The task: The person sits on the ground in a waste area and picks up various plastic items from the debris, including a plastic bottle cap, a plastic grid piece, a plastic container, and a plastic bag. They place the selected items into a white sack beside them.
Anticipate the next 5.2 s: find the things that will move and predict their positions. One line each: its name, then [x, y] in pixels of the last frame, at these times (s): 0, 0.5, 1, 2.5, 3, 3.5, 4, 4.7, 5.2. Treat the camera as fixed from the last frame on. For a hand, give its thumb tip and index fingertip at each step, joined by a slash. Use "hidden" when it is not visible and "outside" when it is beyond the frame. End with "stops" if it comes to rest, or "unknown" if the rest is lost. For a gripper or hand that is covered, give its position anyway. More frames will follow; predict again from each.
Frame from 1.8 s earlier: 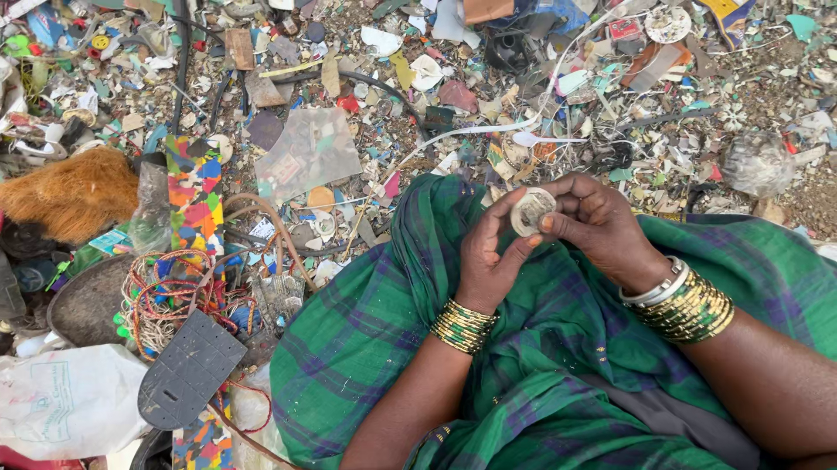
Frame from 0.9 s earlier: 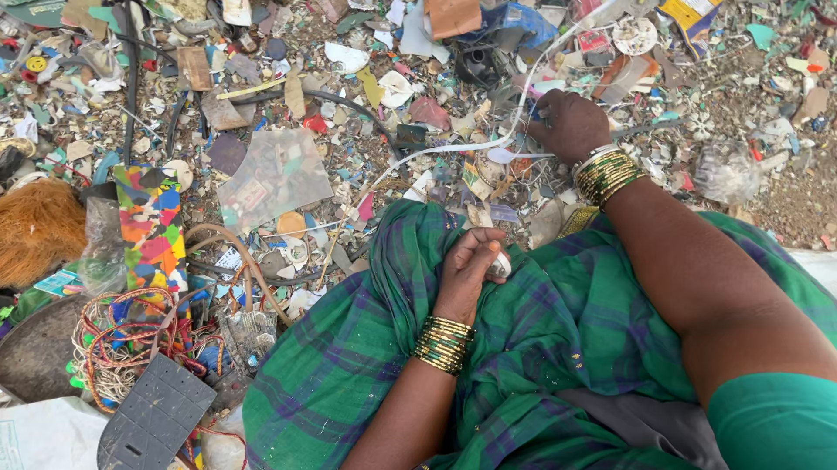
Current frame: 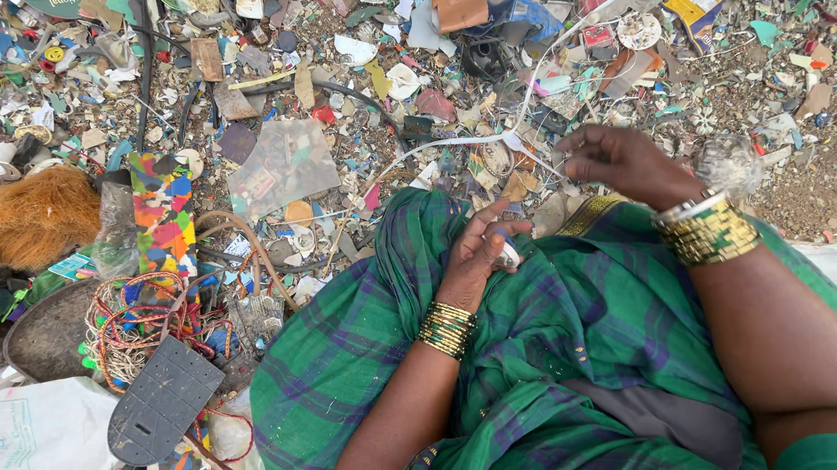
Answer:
small round white cap: [507, 256] [484, 238] [479, 236] [504, 252] [510, 255] [506, 248] [497, 262] [505, 265] [486, 266]
flat white plastic shard: hidden hidden hidden hidden hidden [553, 189] [497, 237] [510, 239] [489, 238]
left hand: [498, 237]/[504, 212] [473, 224]/[481, 216] [462, 213]/[477, 206] [500, 223]/[512, 219] [508, 227]/[519, 221] [497, 229]/[510, 208] [500, 230]/[500, 214] [514, 235]/[509, 224] [490, 230]/[492, 222]
right hand: [569, 173]/[559, 153] [548, 176]/[545, 172] [533, 207]/[533, 199] [546, 113]/[554, 99] [551, 108]/[551, 92] [567, 195]/[556, 170] [546, 151]/[533, 128] [562, 141]/[558, 128] [512, 181]/[497, 152]

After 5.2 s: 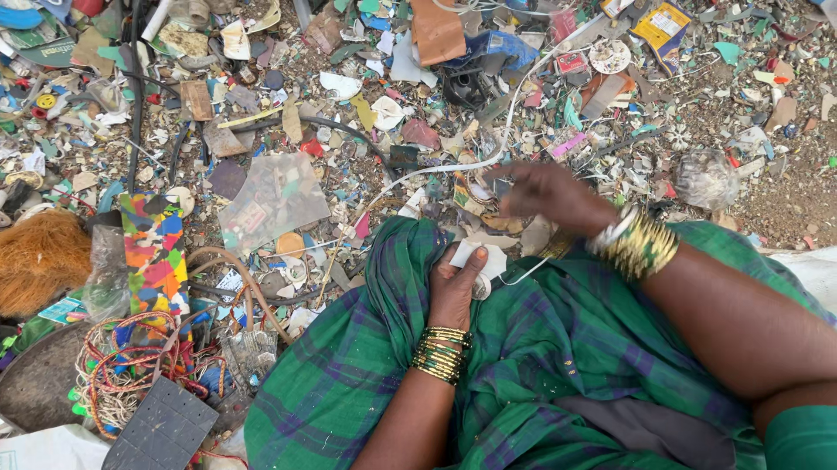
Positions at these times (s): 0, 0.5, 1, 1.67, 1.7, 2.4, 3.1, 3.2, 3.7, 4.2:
small round white cap: [480, 287] [479, 295] [480, 293] [489, 291] [489, 291] [471, 289] [473, 310] [474, 309] [481, 308] [482, 306]
flat white plastic shard: [481, 258] [481, 266] [483, 263] [491, 263] [491, 263] [466, 254] [485, 276] [485, 275] [492, 273] [493, 273]
orange and clear plastic piece: [603, 95] [593, 118] [570, 194] [585, 154] [584, 155] [487, 263] [505, 298] [505, 298] [511, 293] [515, 293]
crumpled clear plastic bag: [708, 179] [708, 179] [708, 179] [708, 179] [708, 179] [708, 179] [708, 179] [695, 120] [640, 120] [710, 111]
left hand: [481, 251]/[483, 243] [482, 261]/[486, 257] [482, 256]/[485, 248] [489, 254]/[496, 248] [489, 253]/[497, 247] [462, 247]/[467, 231] [488, 270]/[492, 252] [487, 269]/[490, 251] [494, 269]/[497, 257] [497, 267]/[500, 258]
right hand: [500, 203]/[483, 175] [589, 133]/[580, 106] [615, 128]/[616, 121] [591, 150]/[581, 146] [593, 148]/[580, 147] [626, 135]/[645, 98] [576, 120]/[576, 103] [645, 141]/[655, 145] [609, 126]/[607, 117] [650, 186]/[664, 183]

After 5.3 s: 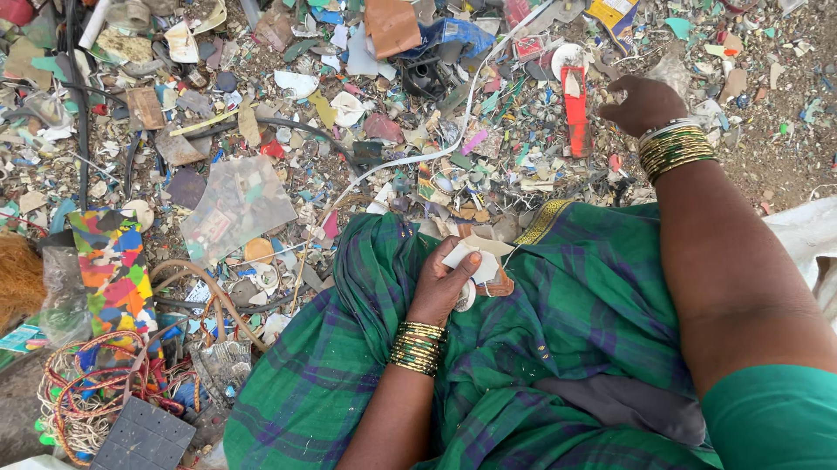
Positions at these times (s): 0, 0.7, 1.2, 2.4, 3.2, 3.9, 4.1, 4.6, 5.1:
flat white plastic shard: [473, 261] [461, 247] [460, 245] [464, 289] [451, 294] [380, 284] [353, 274] [675, 327] hidden
orange and clear plastic piece: [494, 278] [484, 254] [487, 250] [486, 287] [702, 331] outside outside outside outside
red plastic strip: [574, 110] [574, 110] [526, 121] [470, 247] [457, 277] [383, 268] [354, 257] [724, 296] outside
left hand: [476, 254]/[479, 244] [462, 241]/[457, 219] [463, 238]/[456, 214] [452, 287]/[449, 253] [439, 286]/[441, 272] [364, 280]/[365, 256] [335, 265]/[347, 242] [677, 307]/[681, 278] outside/[811, 311]
right hand: [587, 111]/[607, 81] [553, 120]/[571, 125] [528, 139]/[545, 126] [542, 385]/[546, 316] [713, 364]/[660, 295] outside outside outside outside

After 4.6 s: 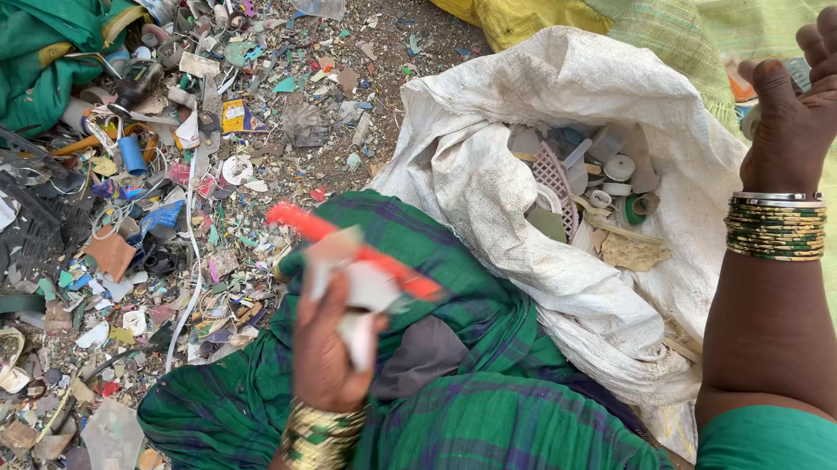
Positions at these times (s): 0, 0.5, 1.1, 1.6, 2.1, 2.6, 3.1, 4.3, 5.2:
red plastic strip: [353, 251] [637, 162] [637, 162] hidden hidden hidden hidden hidden hidden
round white plastic lid: [237, 170] [237, 170] [237, 170] [237, 170] [237, 170] [136, 315] stops
short blue plastic tube: [132, 154] [132, 154] [132, 154] [132, 154] [132, 154] [132, 154] [132, 154] [167, 219] [199, 183]
long white plastic strap: [199, 281] [199, 281] [199, 281] [199, 281] [199, 281] [199, 281] [168, 273] [104, 293] [104, 293]
green plastic strip: hidden hidden hidden hidden hidden hidden [107, 182] [91, 232] [91, 232]
yellow and blue carton: [235, 116] [235, 116] [235, 116] [235, 116] [235, 116] [235, 116] [233, 174] [157, 312] [157, 312]
left hand: [334, 282]/[348, 253] [475, 187]/[481, 177] [264, 281]/[253, 255] [331, 338]/[320, 337] [298, 338]/[288, 327] [280, 355]/[240, 356] [282, 339]/[255, 328] [291, 321]/[272, 309] [276, 316]/[258, 304]
right hand: [762, 80]/[819, 33] [752, 101]/[754, 72] [629, 113]/[623, 82] [303, 163]/[291, 140] [283, 158]/[275, 115] [233, 149]/[218, 113] [275, 228]/[252, 198] [242, 224]/[214, 211] [274, 168]/[237, 108]

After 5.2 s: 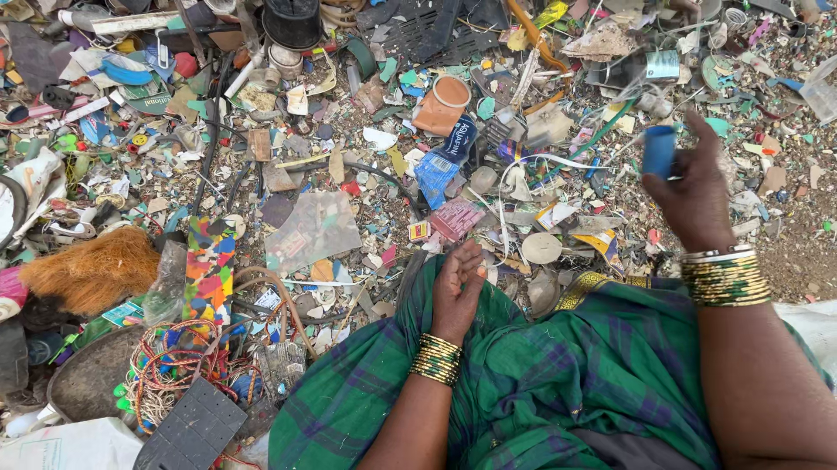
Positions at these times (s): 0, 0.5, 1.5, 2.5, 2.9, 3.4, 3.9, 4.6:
short blue plastic tube: [658, 151] [468, 278] [472, 283] [464, 279] [460, 276] [451, 272] [453, 274] [460, 281]
small dark blue plastic piece: hidden hidden hidden [597, 180] [513, 274] [525, 244] [480, 283] [480, 310]
small translucent plastic cup: [483, 179] [483, 179] [483, 179] [483, 179] [483, 179] [483, 179] [483, 179] [522, 201]
long white plastic strap: [536, 157] [527, 156] [569, 227] stops
left hand: [485, 266]/[475, 239] [485, 269]/[484, 262] [487, 272]/[489, 272] [453, 261]/[478, 249] [440, 261]/[464, 243] [432, 259]/[461, 235] [435, 264]/[466, 246] [487, 271]/[488, 262]
right hand: [641, 175]/[690, 107] [539, 160]/[530, 136] [537, 177]/[543, 152] [588, 188]/[595, 173] [509, 292]/[508, 274] [511, 259]/[513, 250] [496, 230]/[487, 215] [527, 212]/[518, 202]

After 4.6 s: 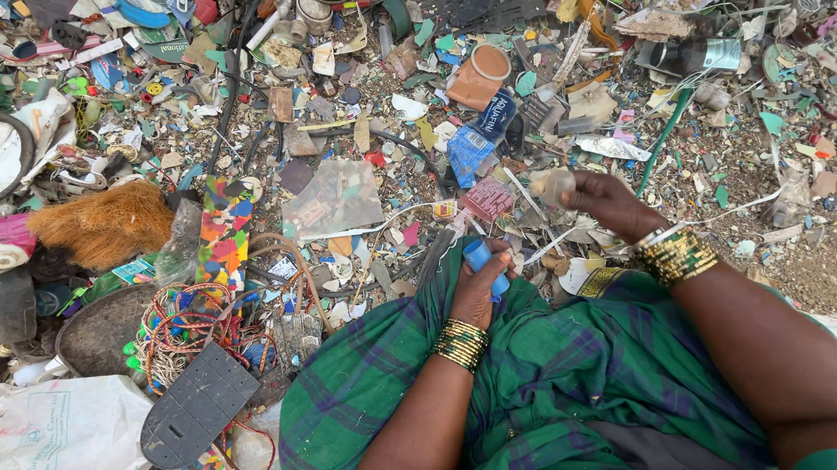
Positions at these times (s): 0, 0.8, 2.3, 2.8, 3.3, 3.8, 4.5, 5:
short blue plastic tube: [484, 265] [489, 266] [495, 260] [496, 263] [501, 257] [495, 257] [472, 272] [475, 270]
small dark blue plastic piece: [496, 295] [501, 299] hidden hidden hidden hidden [482, 307] [488, 303]
small translucent plastic cup: [553, 187] hidden hidden hidden hidden hidden [502, 256] [500, 247]
left hand: [508, 257]/[508, 248] [509, 256]/[506, 249] [519, 250]/[516, 242] [521, 254]/[516, 233] [527, 250]/[522, 231] [520, 249]/[516, 228] [495, 268]/[497, 258] [494, 258]/[499, 251]
right hand: [555, 198]/[545, 188] [555, 197]/[546, 183] [568, 317]/[567, 313] [575, 328]/[563, 318] [581, 333]/[575, 321] [568, 292]/[569, 274] [584, 209]/[575, 184] [617, 235]/[631, 211]

